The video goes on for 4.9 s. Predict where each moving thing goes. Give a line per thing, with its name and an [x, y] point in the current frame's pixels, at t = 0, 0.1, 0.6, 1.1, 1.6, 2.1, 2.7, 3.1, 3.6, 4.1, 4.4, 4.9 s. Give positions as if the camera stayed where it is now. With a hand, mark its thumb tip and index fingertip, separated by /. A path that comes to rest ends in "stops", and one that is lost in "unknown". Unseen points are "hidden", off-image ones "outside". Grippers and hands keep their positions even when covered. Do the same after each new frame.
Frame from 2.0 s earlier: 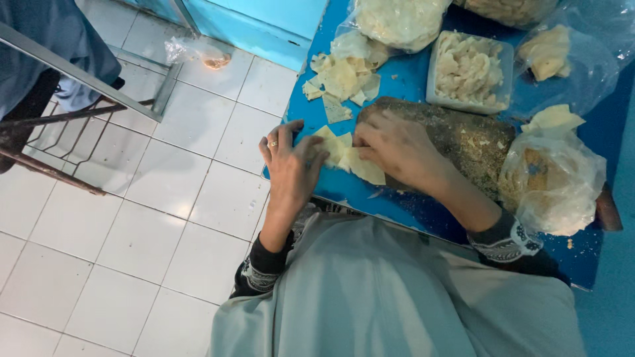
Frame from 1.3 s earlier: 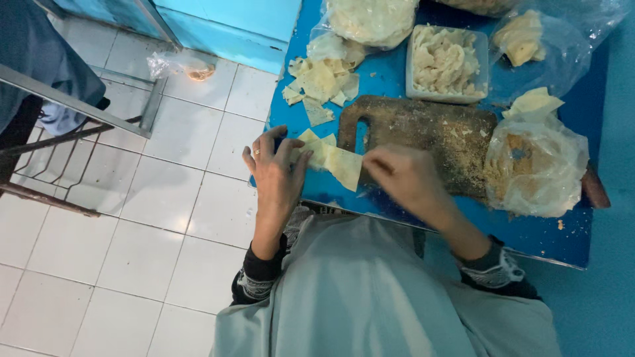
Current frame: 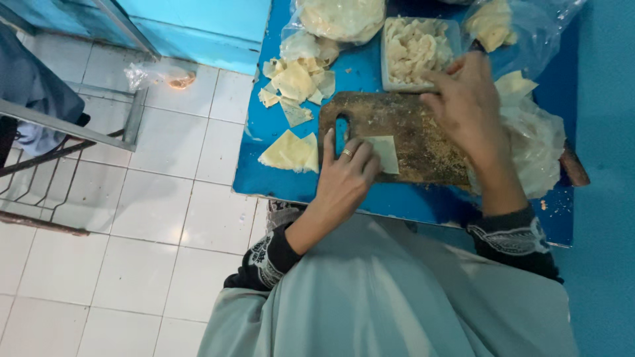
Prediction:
left hand: [376, 171]/[376, 158] [376, 168]/[375, 160] [392, 175]/[380, 159] [397, 184]/[383, 158] [391, 186]/[375, 165] [393, 192]/[374, 166] [365, 168]/[361, 156] [365, 165]/[358, 164] [368, 163]/[362, 159] [375, 164]/[380, 150] [378, 164]/[380, 150] [372, 174]/[372, 165]
right hand: [423, 99]/[429, 77] [417, 97]/[422, 79] [417, 92]/[426, 86] [413, 109]/[412, 101] [425, 160]/[413, 139] [489, 150]/[492, 134] [490, 164]/[498, 142] [492, 153]/[502, 147] [390, 167]/[389, 150] [402, 165]/[412, 144] [407, 165]/[413, 146] [393, 167]/[393, 159]

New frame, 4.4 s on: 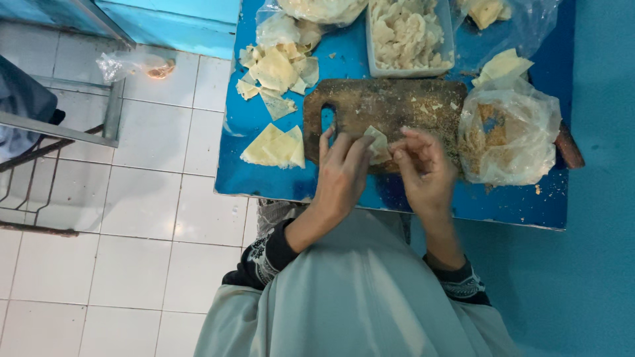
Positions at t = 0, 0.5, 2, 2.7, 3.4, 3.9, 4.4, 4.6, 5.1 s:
thin pale pastry wrapper: [377, 145] [373, 143] [373, 141] [369, 130] [372, 122] hidden hidden hidden hidden
thin pale pastry wrapper: [289, 147] [289, 147] [289, 147] [289, 147] [289, 144] [289, 143] [295, 142] [291, 142] [305, 154]
left hand: [369, 152]/[371, 139] [363, 163]/[363, 154] [364, 143]/[359, 134] [348, 134]/[359, 106] [335, 144]/[339, 127] [301, 142]/[301, 129] [280, 147]/[270, 134] [279, 145]/[273, 139] [296, 161]/[295, 128]
right hand: [398, 152]/[405, 132] [384, 155]/[384, 147] [374, 156]/[380, 144] [380, 126]/[385, 123] [378, 126]/[379, 119] [451, 27]/[453, 11] [377, 14]/outside [311, 132]/[315, 114] [315, 144]/[315, 131]

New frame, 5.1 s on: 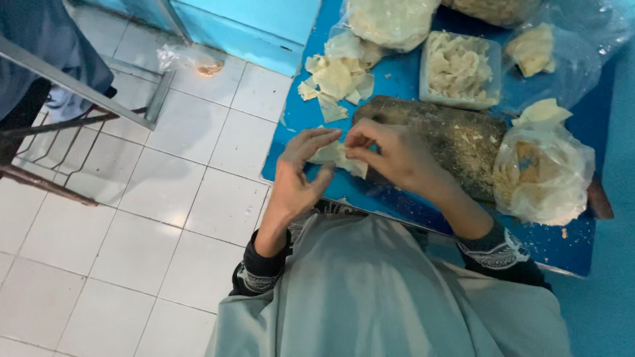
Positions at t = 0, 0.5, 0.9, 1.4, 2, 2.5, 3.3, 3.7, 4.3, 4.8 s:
thin pale pastry wrapper: [347, 159] [408, 160] [409, 157] [411, 160] [403, 158] stops
left hand: [331, 166]/[337, 135] [391, 166]/[398, 149] [393, 175]/[402, 159] [415, 202]/[404, 178] [409, 204]/[399, 178] [403, 199]/[395, 174] [372, 173]/[364, 165] [377, 172]/[372, 169] [385, 166]/[389, 154] [391, 166]/[391, 156]
right hand: [351, 155]/[353, 143] [412, 150]/[415, 121] [450, 109]/[458, 97] [450, 115]/[468, 95] [440, 159]/[408, 139] [521, 178]/[534, 144] [493, 194]/[512, 171] [460, 170]/[486, 152] [420, 172]/[435, 144] [416, 167]/[426, 145]

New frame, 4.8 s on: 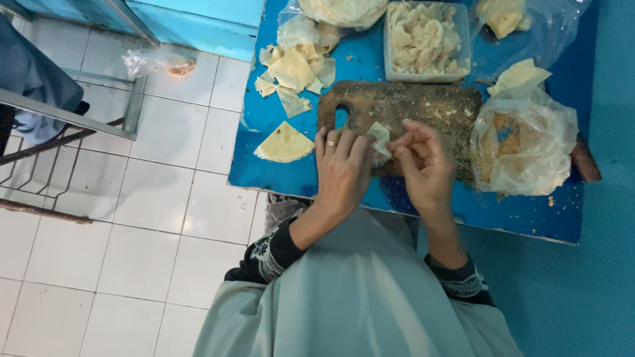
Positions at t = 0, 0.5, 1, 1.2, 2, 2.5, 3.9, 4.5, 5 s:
yellowish wedge-shaped pastry wrapper: [284, 145] [284, 145] [284, 145] [284, 145] [284, 145] [284, 145] [299, 140] [343, 137] [412, 121]
left hand: [371, 150]/[370, 140] [373, 167]/[372, 156] [372, 151]/[367, 142] [372, 145]/[368, 134] [366, 141]/[366, 131] [362, 116]/[359, 97] [294, 124]/[289, 109] [343, 106]/[344, 82] outside
right hand: [398, 148]/[405, 124] [392, 158]/[395, 143] [392, 153]/[397, 146] [384, 148]/[396, 144] [384, 149]/[390, 138] [383, 128]/[390, 117] unknown

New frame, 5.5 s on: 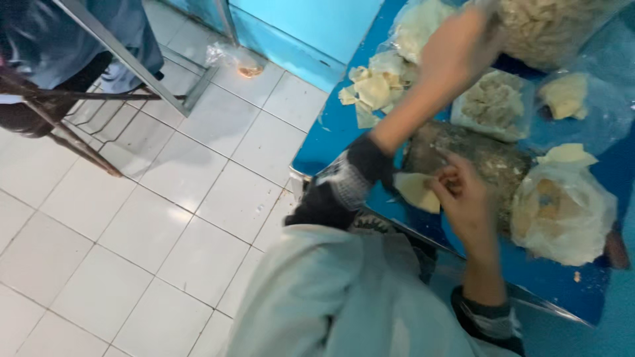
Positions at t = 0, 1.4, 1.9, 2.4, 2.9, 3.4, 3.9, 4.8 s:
yellowish wedge-shaped pastry wrapper: [419, 190] [381, 154] [409, 174] [415, 179] [417, 178] [380, 138] [420, 181] [430, 169]
translucent pastry wrapper piece: hidden [490, 167] [430, 159] [430, 159] [430, 159] [430, 159] [430, 159] hidden
left hand: [503, 45]/[488, 32] [380, 152]/[379, 151] [394, 159]/[405, 173] [411, 178]/[411, 177] [408, 177]/[408, 178] [366, 139]/[374, 140] [401, 180]/[407, 176] [404, 188]/[411, 172]
right hand: [448, 177]/[463, 150] [476, 173]/[482, 167] [411, 189]/[424, 175] [416, 191]/[416, 186] [425, 188]/[424, 183] [435, 184]/[436, 178] [428, 191]/[440, 164] [463, 147]/[470, 118]

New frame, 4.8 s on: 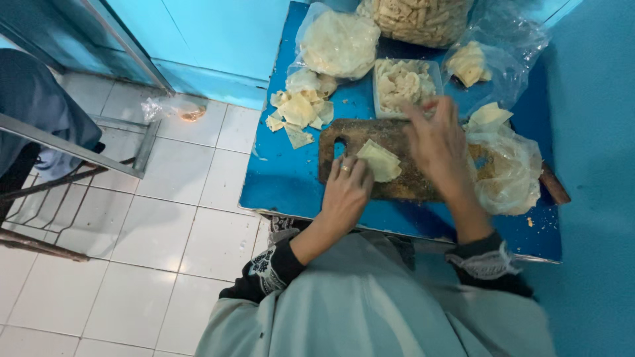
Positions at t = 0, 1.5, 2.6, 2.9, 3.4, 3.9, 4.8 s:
yellowish wedge-shaped pastry wrapper: [380, 162] [374, 160] [361, 157] [363, 158] [364, 159] [368, 162] [371, 159]
left hand: [365, 185]/[366, 169] [361, 188]/[361, 170] [340, 173]/[336, 165] [348, 178]/[344, 163] [362, 187]/[365, 180] [361, 188]/[363, 179] [357, 184]/[353, 179]
right hand: [404, 131]/[400, 104] [400, 152]/[370, 137] [470, 160]/[470, 141] [464, 164]/[472, 145] [483, 168]/[486, 152] [471, 176]/[472, 165] [375, 194]/[368, 180]

